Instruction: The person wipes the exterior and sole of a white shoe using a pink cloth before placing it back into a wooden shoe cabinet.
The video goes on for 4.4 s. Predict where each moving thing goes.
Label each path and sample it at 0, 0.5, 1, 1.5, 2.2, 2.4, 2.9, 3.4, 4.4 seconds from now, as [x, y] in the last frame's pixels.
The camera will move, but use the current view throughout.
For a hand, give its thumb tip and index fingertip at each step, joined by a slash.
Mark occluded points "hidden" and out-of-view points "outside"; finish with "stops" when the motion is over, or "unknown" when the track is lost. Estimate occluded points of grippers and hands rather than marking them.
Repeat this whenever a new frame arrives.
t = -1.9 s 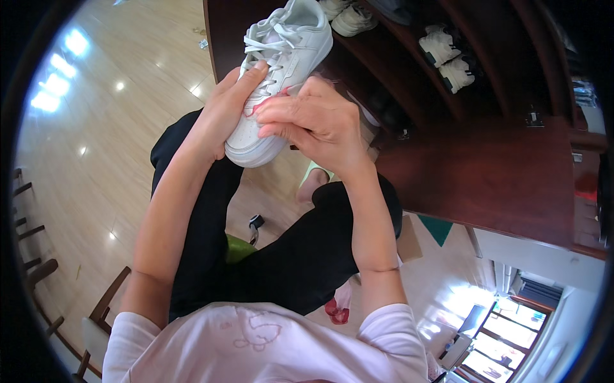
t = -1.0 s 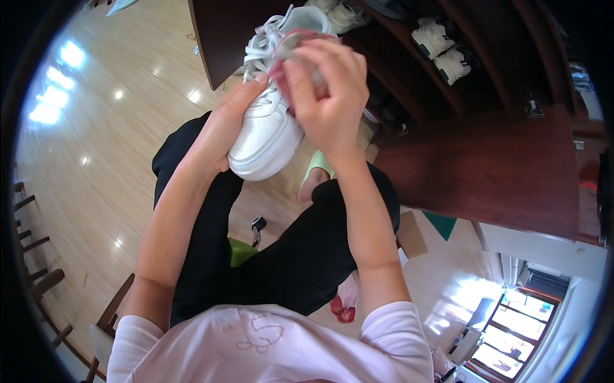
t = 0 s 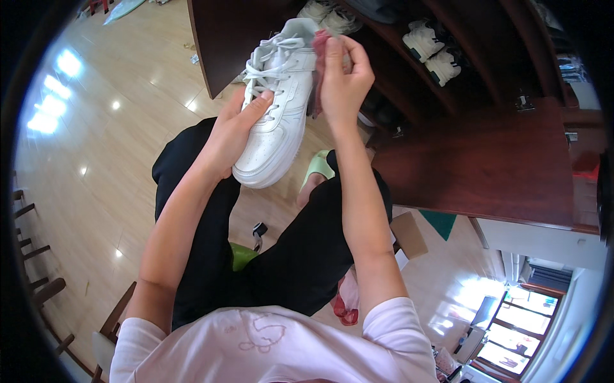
white sneaker with pink heel tab: [280, 101] [266, 102] [265, 79] [258, 79] [246, 82] [242, 81] [241, 85] [239, 94] [246, 82]
pink and grey cloth: [323, 65] [283, 79] [259, 105] [224, 144] [255, 110] [225, 145] [267, 108] [260, 107] [211, 148]
left hand: [266, 89]/[274, 93] [247, 86]/[269, 95] [237, 82]/[259, 101] [229, 71]/[259, 80] [222, 74]/[256, 78] [221, 70]/[253, 76] [221, 67]/[252, 74] [220, 74]/[248, 81] [219, 73]/[250, 77]
right hand: [329, 41]/[329, 41] [281, 74]/[287, 63] [254, 115]/[259, 103] [235, 154]/[233, 147] [257, 121]/[258, 109] [235, 155]/[232, 142] [265, 109]/[268, 101] [255, 113]/[258, 102] [213, 172]/[214, 161]

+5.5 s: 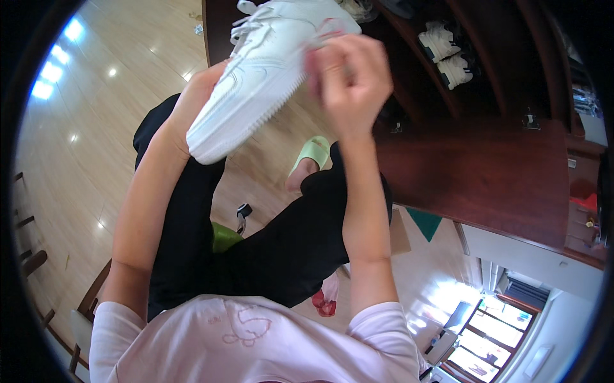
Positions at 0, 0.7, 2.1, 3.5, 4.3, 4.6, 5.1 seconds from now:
white sneaker with pink heel tab: [264, 72] [253, 58] [269, 79] [264, 57] [254, 49] [252, 47] [239, 50]
pink and grey cloth: [321, 57] [266, 96] [309, 65] [267, 96] [238, 81] [227, 78] [239, 73]
left hand: [237, 64]/[262, 66] [228, 58]/[255, 58] [251, 48]/[276, 63] [252, 42]/[277, 52] [231, 41]/[263, 50] [231, 44]/[264, 52] [223, 42]/[255, 47]
right hand: [320, 50]/[323, 48] [259, 98]/[261, 90] [310, 57]/[314, 54] [261, 83]/[274, 72] [231, 99]/[238, 86] [221, 98]/[228, 82] [234, 70]/[245, 57]

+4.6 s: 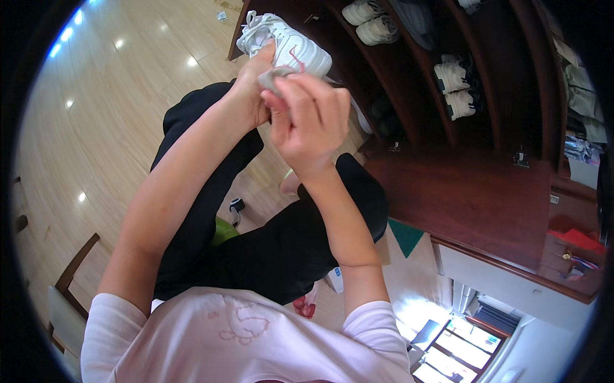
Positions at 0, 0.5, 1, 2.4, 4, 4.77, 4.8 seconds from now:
white sneaker with pink heel tab: [290, 50] [278, 49] [287, 47] [298, 94] [309, 93] [309, 88] [313, 87]
pink and grey cloth: [278, 77] [291, 75] [262, 85] [323, 66] [326, 70] [338, 65] [353, 62]
left hand: [270, 41]/[300, 57] [265, 38]/[293, 50] [271, 39]/[295, 55] [321, 101]/[305, 77] [321, 108]/[312, 81] [316, 105]/[305, 75] [319, 106]/[308, 76]
right hand: [266, 94]/[279, 81] [287, 71]/[301, 62] [258, 99]/[268, 85] [320, 70]/[330, 62] [330, 75]/[331, 67] [339, 66]/[348, 58] [355, 62]/[366, 55]

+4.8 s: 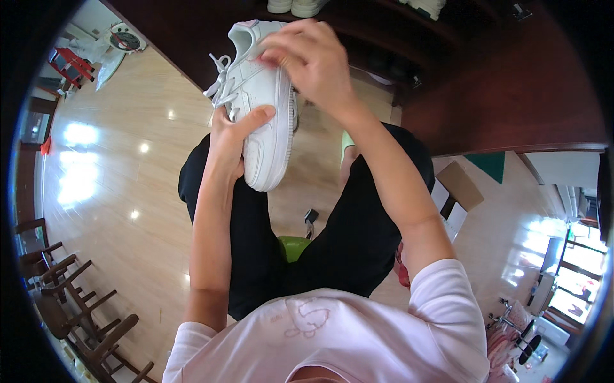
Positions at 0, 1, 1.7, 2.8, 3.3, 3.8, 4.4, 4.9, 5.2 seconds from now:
white sneaker with pink heel tab: [263, 99] [264, 94] [256, 113] [238, 77] [238, 104] [232, 87] [241, 86] [287, 122] [266, 104]
pink and grey cloth: [267, 57] [279, 58] [253, 81] [298, 66] [254, 91] [256, 110] [263, 108] [301, 103] [297, 75]
left hand: [273, 112]/[258, 92] [274, 119]/[249, 91] [242, 90]/[246, 81] [240, 87]/[228, 84] [224, 85]/[243, 83] [217, 90]/[244, 84] [231, 95]/[251, 91] [264, 102]/[283, 113] [231, 87]/[253, 86]
right hand: [269, 55]/[269, 43] [270, 54]/[273, 42] [241, 80]/[243, 72] [324, 23]/[309, 24] [244, 107]/[249, 78] [243, 81]/[254, 72] [251, 73]/[264, 78] [278, 82]/[295, 83] [283, 40]/[290, 45]

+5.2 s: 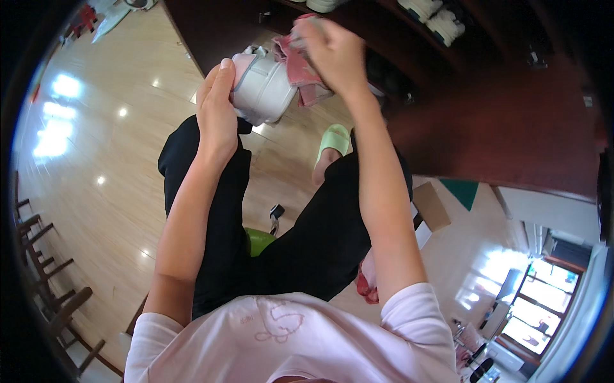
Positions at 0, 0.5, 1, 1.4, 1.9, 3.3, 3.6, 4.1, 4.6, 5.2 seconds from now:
white sneaker with pink heel tab: [261, 88] [223, 78] [223, 72] [247, 94] [255, 87] [266, 108] [279, 92] [273, 97] [241, 96] [226, 80]
pink and grey cloth: [300, 65] [236, 77] [237, 71] [267, 72] [305, 30] [304, 98] [350, 50] [358, 48] [243, 78] [237, 87]
left hand: [229, 62]/[252, 66] [205, 65]/[231, 62] [205, 68]/[229, 64] [224, 72]/[245, 71] [213, 64]/[235, 60] [263, 83]/[280, 94] [246, 69]/[268, 73] [244, 73]/[263, 77] [226, 67]/[249, 66] [207, 66]/[233, 80]
right hand: [298, 26]/[301, 34] [223, 107]/[244, 31] [236, 57]/[247, 52] [257, 41]/[271, 52] [304, 24]/[300, 23] [284, 44]/[295, 54] outside/[399, 13] [361, 13]/[368, 13] [243, 83]/[240, 41] [232, 66]/[240, 67]

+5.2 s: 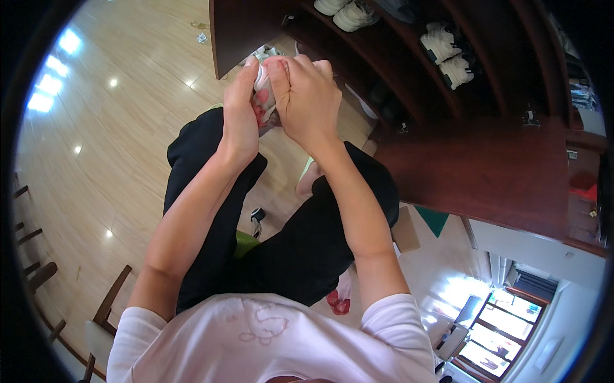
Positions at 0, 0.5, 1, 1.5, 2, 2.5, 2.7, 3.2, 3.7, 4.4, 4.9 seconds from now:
white sneaker with pink heel tab: [262, 81] [303, 123] [276, 106] [268, 109] [261, 86] [271, 93] [265, 76] [261, 54] [300, 107] [335, 68] [493, 37]
pink and grey cloth: [269, 91] [294, 85] [338, 94] [325, 83] [269, 92] [284, 66] [323, 69] [268, 93] [304, 80] [364, 75] [379, 74]
left hand: [247, 61]/[268, 83] [294, 84]/[304, 102] [272, 78]/[265, 95] [272, 73]/[265, 86] [262, 70]/[251, 89] [260, 90]/[240, 103] [227, 72]/[213, 90] [249, 95]/[237, 102] [276, 161]/[262, 146] [279, 130]/[260, 120] [477, 38]/[466, 21]
right hand: [271, 69]/[274, 71] [296, 78]/[293, 83] [344, 72]/[334, 69] [340, 57]/[317, 54] [283, 63]/[273, 76] [300, 57]/[284, 64] [332, 57]/[325, 56] [288, 64]/[282, 58] [316, 50]/[308, 67] [398, 61]/[377, 60] [412, 65]/[392, 61]

